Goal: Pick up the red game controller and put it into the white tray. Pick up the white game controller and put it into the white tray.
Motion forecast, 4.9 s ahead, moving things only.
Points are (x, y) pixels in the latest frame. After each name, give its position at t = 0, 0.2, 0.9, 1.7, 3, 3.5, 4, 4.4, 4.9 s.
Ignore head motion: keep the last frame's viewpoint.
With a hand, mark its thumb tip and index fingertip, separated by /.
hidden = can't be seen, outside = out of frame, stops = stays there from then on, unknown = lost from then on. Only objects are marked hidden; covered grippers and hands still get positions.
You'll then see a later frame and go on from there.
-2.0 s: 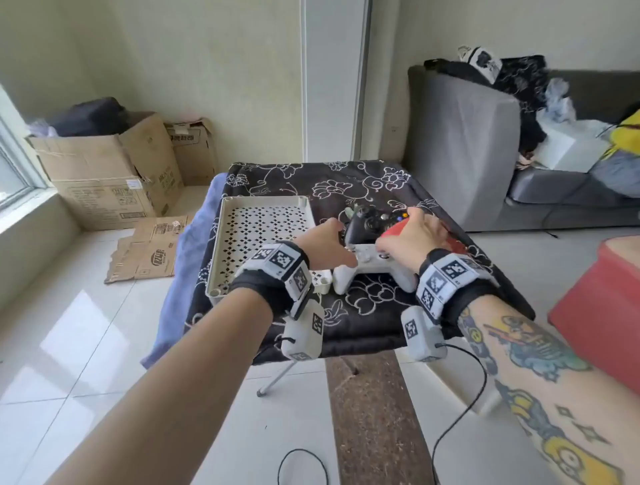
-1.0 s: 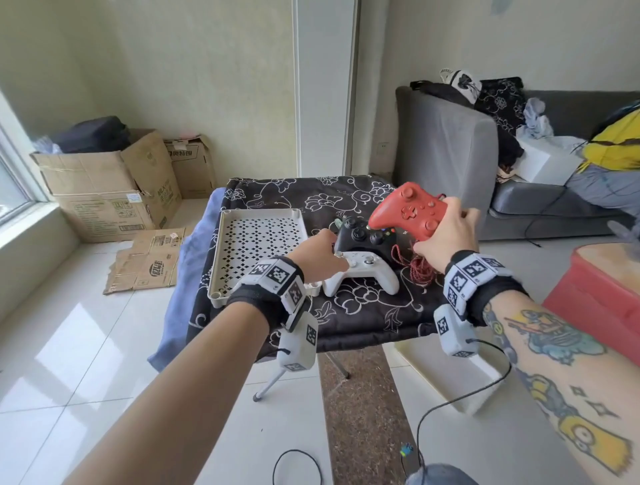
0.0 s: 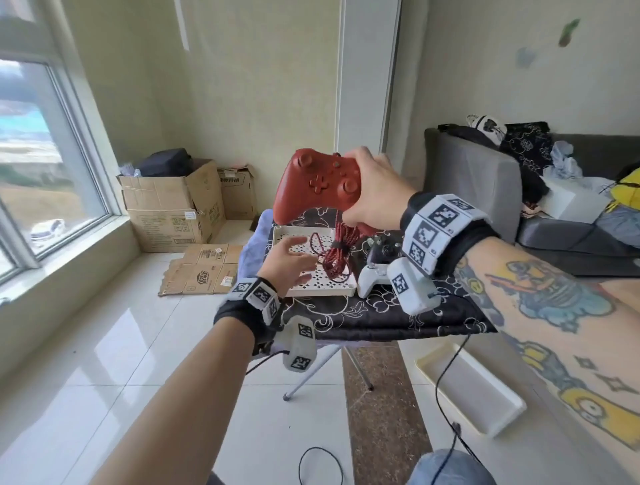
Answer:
red game controller: (320, 182) (312, 192) (302, 233) (304, 223) (308, 229) (309, 227) (314, 224) (306, 223) (306, 223)
left hand: (319, 256)/(307, 240) (319, 259)/(310, 268) (279, 243)/(290, 237) (299, 206)/(303, 217) (306, 222)/(290, 224) (304, 226)/(284, 227) (315, 220)/(300, 219) (350, 255)/(342, 263) (375, 292)/(365, 268)
right hand: (347, 217)/(345, 161) (336, 229)/(335, 173) (328, 253)/(312, 208) (317, 243)/(310, 209) (311, 242)/(313, 214) (310, 238)/(330, 222) (321, 230)/(344, 212) (358, 249)/(385, 231) (386, 289)/(417, 265)

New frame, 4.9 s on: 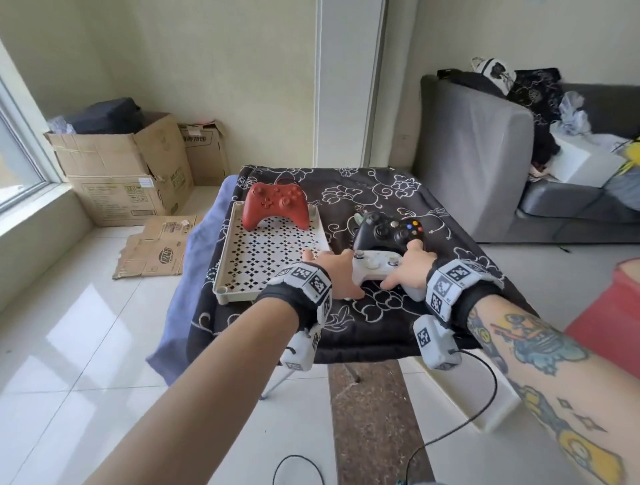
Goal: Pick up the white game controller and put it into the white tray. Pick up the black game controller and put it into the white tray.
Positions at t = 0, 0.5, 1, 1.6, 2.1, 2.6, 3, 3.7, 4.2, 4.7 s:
white game controller: (377, 265) (387, 260) (336, 214) (278, 200) (271, 207) (272, 213) stops
black game controller: (389, 231) (389, 231) (389, 231) (389, 231) (389, 231) (389, 231) (389, 231) (388, 226) (392, 228) (397, 216)
left hand: (363, 294)/(350, 258) (358, 285)/(361, 233) (317, 251)/(303, 208) (268, 224)/(253, 192) (261, 233)/(244, 201) (260, 236)/(243, 205) (278, 226)/(252, 195) (374, 242)/(352, 216) (379, 254)/(365, 241) (382, 246)/(368, 233)
right hand: (378, 286)/(418, 251) (394, 287)/(415, 258) (351, 245)/(370, 204) (292, 221)/(308, 193) (285, 218)/(303, 193) (287, 219)/(306, 196) (281, 219)/(301, 195) (391, 252)/(419, 212) (388, 255)/(413, 233) (394, 240)/(399, 228)

